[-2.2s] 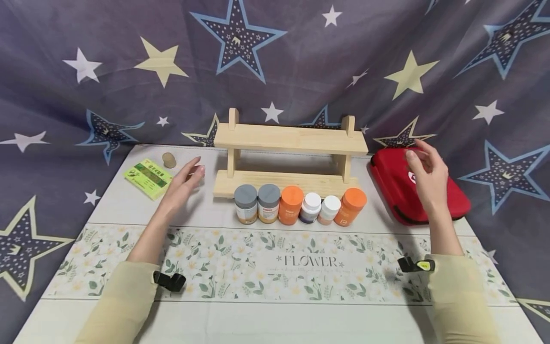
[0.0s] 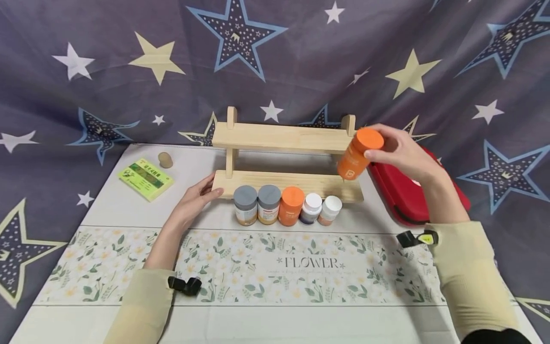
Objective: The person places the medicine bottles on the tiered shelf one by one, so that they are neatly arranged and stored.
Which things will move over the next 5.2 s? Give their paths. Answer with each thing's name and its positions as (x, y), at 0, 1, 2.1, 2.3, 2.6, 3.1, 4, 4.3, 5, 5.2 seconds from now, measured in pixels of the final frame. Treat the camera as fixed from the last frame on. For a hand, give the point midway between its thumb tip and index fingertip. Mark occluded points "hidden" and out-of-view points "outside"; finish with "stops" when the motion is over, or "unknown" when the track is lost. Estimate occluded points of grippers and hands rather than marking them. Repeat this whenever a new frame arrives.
tall orange bottle with B logo: (360, 153) (285, 104) (251, 113) stops
right hand: (355, 147) (277, 91) (240, 102) (240, 103) (241, 102) (273, 101) (320, 185) (322, 198) (322, 208) (327, 203)

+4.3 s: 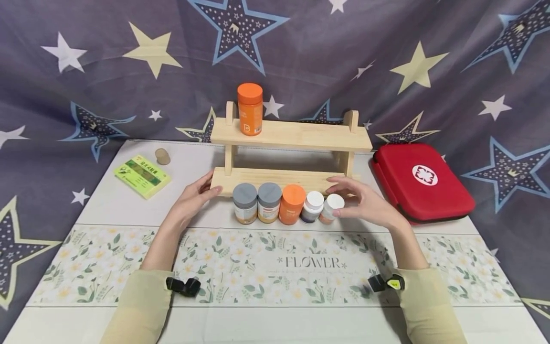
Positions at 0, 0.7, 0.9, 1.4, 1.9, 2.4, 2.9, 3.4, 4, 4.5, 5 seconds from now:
small white bottle with peach label: (332, 208) (332, 209) (337, 203) (342, 184) (329, 144) (310, 122) (300, 117) (294, 118) stops
right hand: (324, 196) (324, 207) (328, 201) (335, 179) (322, 137) (302, 114) (292, 110) (286, 111) (286, 114) (317, 126) (322, 180)

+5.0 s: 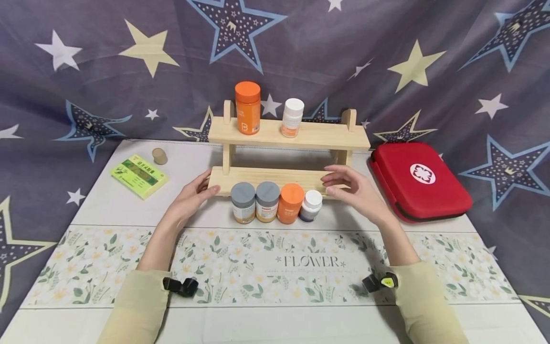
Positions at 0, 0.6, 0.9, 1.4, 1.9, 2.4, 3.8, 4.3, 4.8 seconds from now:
white bottle with purple label: (311, 205) (311, 205) (310, 205) (311, 204) (323, 184) (331, 143) (336, 119) stops
right hand: (321, 179) (310, 196) (305, 200) (305, 201) (319, 177) (328, 133) (331, 112) (331, 114) (348, 116)

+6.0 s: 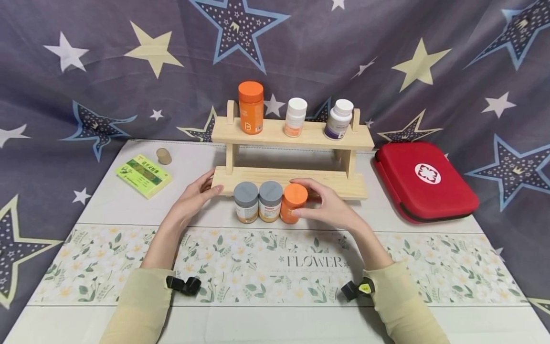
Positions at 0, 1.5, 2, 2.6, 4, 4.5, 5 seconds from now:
shorter orange bottle: (293, 204) (332, 169) (337, 166) stops
right hand: (286, 196) (326, 160) (331, 158) (330, 161) (347, 143) (280, 174) (263, 194)

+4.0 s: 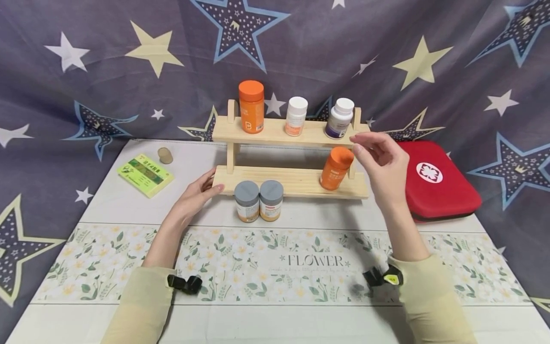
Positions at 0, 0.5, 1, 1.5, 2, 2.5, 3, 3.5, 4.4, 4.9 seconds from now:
gray-capped bottle with red-marked label: (271, 201) (271, 201) (271, 200) (271, 200) (283, 187) (293, 170) stops
right hand: (347, 142) (280, 173) (263, 193) (263, 194) (277, 179) (286, 160) (288, 158) (288, 158) (283, 173) (251, 194)

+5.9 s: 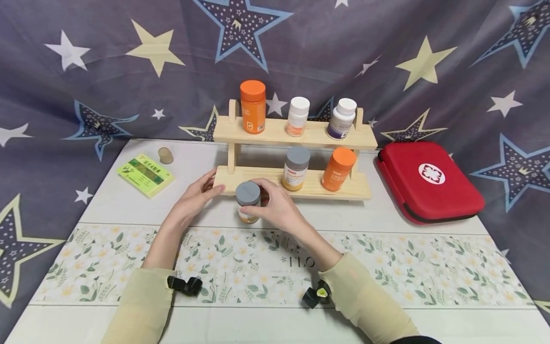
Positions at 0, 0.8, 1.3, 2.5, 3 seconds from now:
gray-capped bottle with white-yellow label: (248, 202) (245, 171) (243, 158) (249, 166) (249, 167)
right hand: (239, 196) (235, 164) (233, 148) (240, 156) (240, 154)

